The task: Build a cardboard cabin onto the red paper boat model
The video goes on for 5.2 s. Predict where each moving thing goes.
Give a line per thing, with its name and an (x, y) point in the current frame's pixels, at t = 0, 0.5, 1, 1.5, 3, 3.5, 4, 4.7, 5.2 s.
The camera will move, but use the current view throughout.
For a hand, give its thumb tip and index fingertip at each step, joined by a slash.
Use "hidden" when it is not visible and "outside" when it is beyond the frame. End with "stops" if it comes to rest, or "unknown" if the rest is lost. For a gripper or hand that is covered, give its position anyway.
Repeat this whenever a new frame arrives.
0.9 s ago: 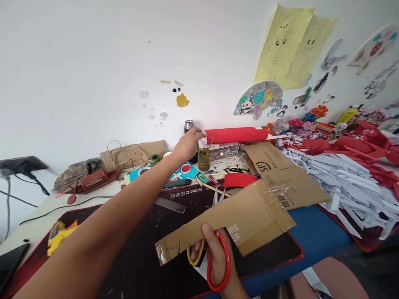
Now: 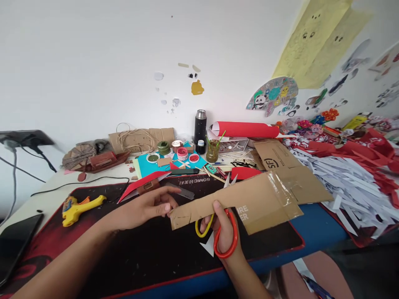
red and yellow scissors: (218, 223) (197, 209) (202, 201) (175, 222) (171, 227) (190, 211) (201, 211) (210, 211) (206, 219)
long cardboard strip: (244, 204) (217, 184) (201, 169) (181, 160) (187, 155) (218, 189) (230, 191) (250, 193) (259, 208)
red paper boat with cabin: (145, 184) (145, 184) (145, 184) (145, 184) (145, 184) (145, 184) (155, 181) (157, 188) (160, 195)
left hand: (174, 206)/(184, 194) (158, 185)/(161, 188) (150, 178)/(154, 182) (140, 173)/(143, 177) (135, 174)/(139, 178) (157, 185)/(158, 188) (145, 184)/(144, 171) (147, 203)/(152, 179) (151, 214)/(158, 185)
right hand: (215, 200)/(209, 217) (197, 187)/(187, 201) (197, 184)/(195, 188) (163, 213)/(162, 215) (158, 215)/(157, 219) (188, 186)/(184, 202) (198, 188)/(196, 206) (206, 186)/(198, 207) (197, 194)/(194, 219)

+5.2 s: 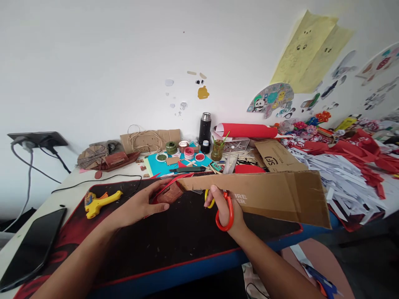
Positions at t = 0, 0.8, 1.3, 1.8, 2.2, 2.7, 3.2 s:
red and yellow scissors: (220, 205) (217, 212) (216, 207) (214, 205) (213, 203) (212, 204) hidden
long cardboard strip: (265, 194) (256, 234) (252, 213) (245, 181) (240, 184) (238, 188) hidden
red paper boat with cabin: (170, 191) (172, 195) (171, 206) (175, 214) (173, 213) (167, 216) (166, 215)
left hand: (169, 204)/(172, 180) (172, 208)/(174, 179) (179, 205)/(182, 189) (184, 203)/(185, 186) (184, 204)/(186, 188) (178, 208)/(184, 191) (179, 207)/(186, 193)
right hand: (211, 184)/(208, 206) (202, 200)/(199, 203) (201, 194)/(200, 197) (198, 188)/(203, 204) (197, 188)/(204, 206) (195, 192)/(205, 209) unknown

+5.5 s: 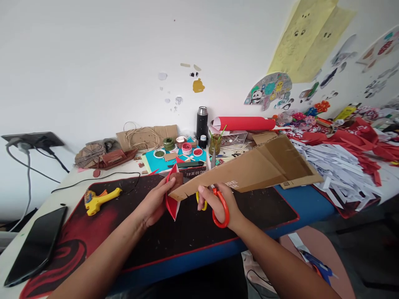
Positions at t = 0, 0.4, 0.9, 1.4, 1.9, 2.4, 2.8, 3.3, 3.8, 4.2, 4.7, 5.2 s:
red and yellow scissors: (214, 200) (208, 202) (209, 199) (212, 197) (211, 197) (211, 194) (213, 208) (206, 205) stops
long cardboard strip: (246, 171) (240, 181) (238, 178) (232, 167) (234, 168) (239, 165) (220, 154) (222, 161) (232, 174) (232, 174) (233, 172) (226, 171)
red paper boat with cabin: (173, 191) (173, 195) (174, 195) (175, 194) (175, 191) (172, 181) (149, 167) (155, 175) (170, 191) (175, 189) (175, 192) (164, 189)
left hand: (178, 178)/(180, 174) (180, 182)/(180, 177) (179, 181)/(184, 179) (178, 183)/(184, 180) (177, 191)/(182, 187) (175, 184)/(179, 183) (160, 174)/(156, 164) (174, 188)/(162, 176) (184, 201)/(172, 190) (176, 201)/(180, 186) (190, 206)/(188, 199) (183, 200)/(180, 198)
right hand: (196, 186)/(201, 205) (188, 194)/(200, 212) (191, 191)/(200, 208) (193, 188)/(200, 198) (194, 188)/(201, 197) (195, 189)/(198, 191) (202, 198)/(198, 201) (208, 190)/(194, 185) (205, 190)/(191, 184) (206, 189)/(196, 183) (205, 190)/(196, 184) (209, 189)/(193, 186)

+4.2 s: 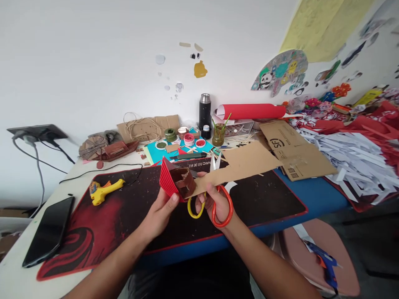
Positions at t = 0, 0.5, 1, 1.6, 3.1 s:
red and yellow scissors: (212, 198) (213, 198) (211, 198) (193, 208) (186, 208)
long cardboard strip: (237, 166) (238, 163) (230, 163) (192, 128) (189, 127)
red paper boat with cabin: (176, 181) (177, 184) (165, 181) (152, 170) (154, 180)
left hand: (178, 194)/(182, 177) (192, 199)/(191, 191) (185, 192)/(182, 190) (169, 172)/(163, 169) (172, 178)/(164, 175)
right hand: (208, 181)/(198, 175) (207, 182)/(198, 176) (212, 181)/(195, 178) (180, 201)/(179, 205) (165, 203)/(177, 211)

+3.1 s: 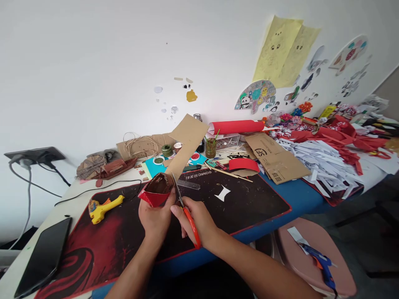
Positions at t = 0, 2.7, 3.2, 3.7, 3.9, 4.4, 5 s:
red and yellow scissors: (186, 213) (186, 219) (186, 220) (187, 220) (189, 221) (193, 223) (210, 209)
long cardboard strip: (185, 143) hidden hidden (197, 150) (198, 150) (210, 153) (215, 165)
red paper boat with cabin: (156, 191) hidden hidden (156, 210) (160, 210) (159, 219) (122, 209)
right hand: (168, 210)/(178, 218) (178, 214)/(186, 222) (171, 222)/(176, 223) (176, 221)/(181, 225) (179, 219)/(188, 225) (183, 219)/(190, 228) (199, 195)/(197, 206)

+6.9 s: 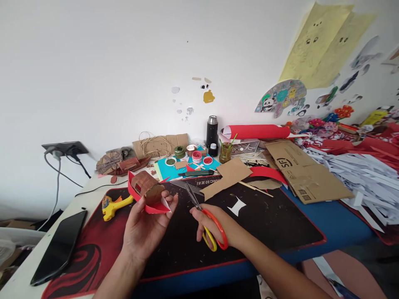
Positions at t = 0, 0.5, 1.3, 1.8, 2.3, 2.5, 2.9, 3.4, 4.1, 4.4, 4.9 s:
red and yellow scissors: (206, 219) (189, 226) (192, 221) stops
red paper boat with cabin: (148, 192) (152, 189) (169, 175) (176, 178) (177, 179) (178, 179) (178, 180) (176, 180) stops
small cardboard piece: (155, 194) (158, 192) (174, 178) (179, 181) (181, 183) (181, 182) (181, 182) (179, 182) (177, 182) stops
left hand: (147, 194)/(155, 188) (152, 190)/(161, 186) (169, 176)/(178, 175) (175, 179)/(183, 177) (176, 180)/(185, 178) (176, 180)/(185, 179) (176, 181)/(185, 179) (174, 181)/(182, 180) (173, 180)/(181, 180) (174, 180)/(182, 181) (170, 181)/(179, 184)
right hand: (193, 209)/(191, 219) (185, 209)/(184, 209) (181, 173)/(181, 174) (184, 179)/(186, 179) (187, 177)/(188, 179) (187, 177)/(189, 179) (187, 177)/(189, 179) (187, 176)/(188, 179) (185, 177)/(187, 180) stops

